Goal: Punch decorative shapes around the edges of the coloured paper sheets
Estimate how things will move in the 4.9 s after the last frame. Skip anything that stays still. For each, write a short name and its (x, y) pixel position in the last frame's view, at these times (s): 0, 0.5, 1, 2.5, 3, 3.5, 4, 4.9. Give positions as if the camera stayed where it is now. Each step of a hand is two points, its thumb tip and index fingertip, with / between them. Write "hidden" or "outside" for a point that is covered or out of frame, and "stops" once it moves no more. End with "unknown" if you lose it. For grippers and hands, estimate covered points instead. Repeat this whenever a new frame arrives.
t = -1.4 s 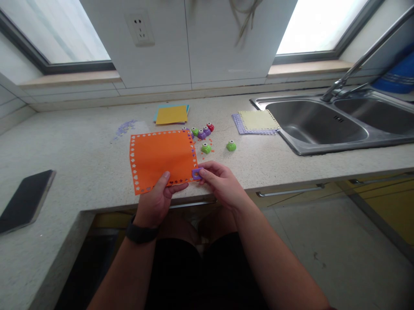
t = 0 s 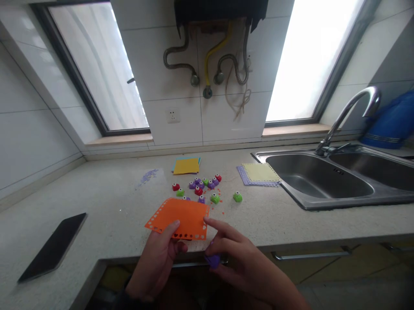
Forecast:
orange paper sheet: (180, 218) (195, 234) (181, 229) (177, 228) stops
purple craft punch: (213, 259) (226, 243) (226, 214) (209, 204) (209, 205) (209, 205) (207, 206) (205, 207)
left hand: (183, 219)/(183, 212) (181, 240)/(157, 198) (176, 218)/(179, 214) (172, 221)/(171, 215) (171, 220)/(170, 214) (171, 221)/(170, 214) (173, 222)/(171, 216) (175, 222)/(173, 217)
right hand: (214, 270)/(206, 261) (228, 263)/(222, 231) (232, 220)/(231, 208) (211, 204)/(212, 201) (210, 204)/(212, 202) (211, 204)/(212, 202) (207, 206)/(208, 201) (203, 206)/(202, 207)

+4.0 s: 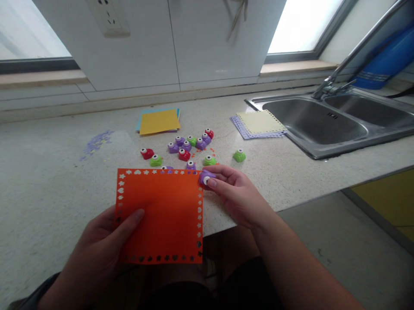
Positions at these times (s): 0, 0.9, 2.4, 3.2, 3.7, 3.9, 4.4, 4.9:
orange paper sheet: (160, 215) (159, 215) (159, 215) (159, 215) (161, 215) (162, 215) (162, 229) (166, 184)
purple craft punch: (206, 179) (203, 181) (203, 183) (208, 181) (236, 169) (240, 176) (239, 177) (247, 178)
left hand: (150, 212)/(146, 199) (152, 213)/(149, 201) (147, 215)/(147, 204) (147, 214)/(147, 201) (147, 214)/(148, 200) (149, 214)/(148, 201) (141, 222)/(148, 208) (112, 216)/(133, 205)
right hand: (207, 180)/(205, 170) (199, 180)/(196, 181) (198, 181)/(198, 181) (205, 177)/(205, 179) (234, 169)/(233, 169) (233, 175)/(234, 175) (237, 180)/(233, 180) (196, 200)/(195, 202)

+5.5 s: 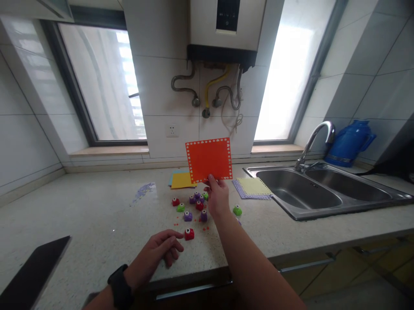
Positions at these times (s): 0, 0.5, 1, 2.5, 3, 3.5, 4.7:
orange paper sheet: (209, 159) (209, 152) (207, 147) (209, 147) (250, 168) (252, 186) (256, 186)
left hand: (177, 236)/(183, 238) (178, 237)/(183, 240) (178, 237)/(183, 241) (178, 236)/(183, 240) (177, 237)/(182, 241) (176, 237)/(181, 243) (178, 240)/(182, 247)
right hand: (209, 175)/(210, 174) (205, 167)/(207, 167) (206, 162)/(206, 162) (226, 148)/(229, 144) (262, 171)/(263, 170) (266, 183)/(265, 181) (245, 193)/(247, 191)

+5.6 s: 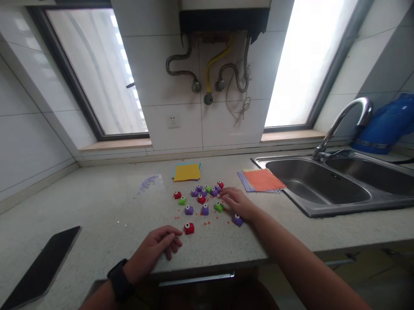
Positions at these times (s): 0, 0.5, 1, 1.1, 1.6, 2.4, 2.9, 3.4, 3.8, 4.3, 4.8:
yellow paper sheet: (187, 172) (187, 172) (187, 172) (187, 172) (187, 172) (187, 172) (187, 172) (187, 172) (188, 172) (176, 174) (202, 198)
purple craft punch: (237, 220) (237, 220) (234, 216) (233, 214) (222, 207) (208, 199) (205, 202) stops
left hand: (177, 234)/(182, 237) (184, 250)/(176, 210) (191, 234)/(183, 199) (191, 232)/(182, 197) (192, 216)/(185, 189) (198, 214)/(194, 185) (195, 211)/(192, 185) (177, 184)/(178, 177) (181, 181)/(180, 181) (163, 183)/(163, 183) (182, 216)/(190, 213)
right hand: (222, 198)/(219, 197) (227, 231)/(226, 197) (225, 219)/(225, 197) (222, 218)/(224, 194) (205, 209)/(207, 185) (201, 208)/(200, 183) (202, 199)/(202, 180) (214, 180)/(212, 174) (213, 181)/(210, 177) (215, 176)/(211, 176) (218, 177)/(205, 183)

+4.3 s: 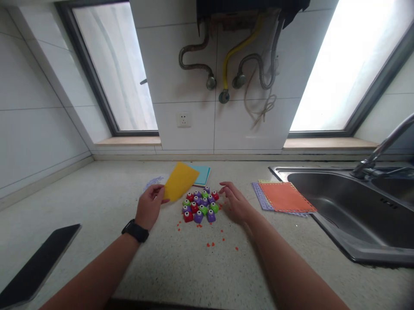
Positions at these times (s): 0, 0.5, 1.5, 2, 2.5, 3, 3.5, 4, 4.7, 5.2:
yellow paper sheet: (180, 181) (206, 216) (202, 235) (192, 214) (193, 214) (190, 219) (188, 221) (177, 204) (172, 203) (171, 203)
purple craft punch: (211, 216) (211, 216) (211, 216) (211, 216) (211, 216) (211, 216) (211, 216) (211, 216) (211, 216) (209, 205)
left hand: (165, 189)/(166, 188) (182, 234)/(190, 232) (188, 231)/(192, 233) (176, 212)/(178, 212) (184, 222)/(185, 227) (191, 243)/(185, 257) (187, 243)/(180, 255) (184, 225)/(172, 246) (184, 220)/(172, 242) (184, 220)/(178, 241)
right hand: (225, 188)/(220, 186) (228, 191)/(212, 195) (211, 217)/(210, 213) (213, 211)/(213, 208) (214, 205)/(216, 206) (212, 203)/(212, 203) (210, 204)/(209, 203) (221, 195)/(222, 200) (216, 223)/(213, 215) (208, 211)/(213, 204)

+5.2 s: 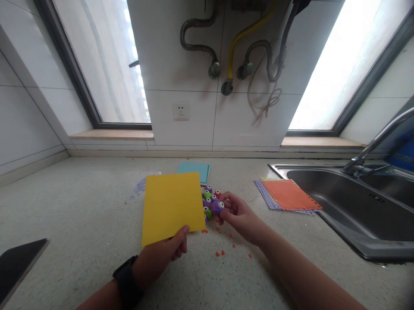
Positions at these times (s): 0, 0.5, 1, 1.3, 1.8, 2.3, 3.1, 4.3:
purple craft punch: (218, 208) (214, 213) (210, 221) (210, 221) (206, 227) (204, 229) stops
right hand: (218, 214)/(221, 205) (214, 212)/(212, 208) (209, 220)/(205, 217) (208, 222)/(206, 217) (203, 228)/(202, 227) (201, 229)/(200, 235) stops

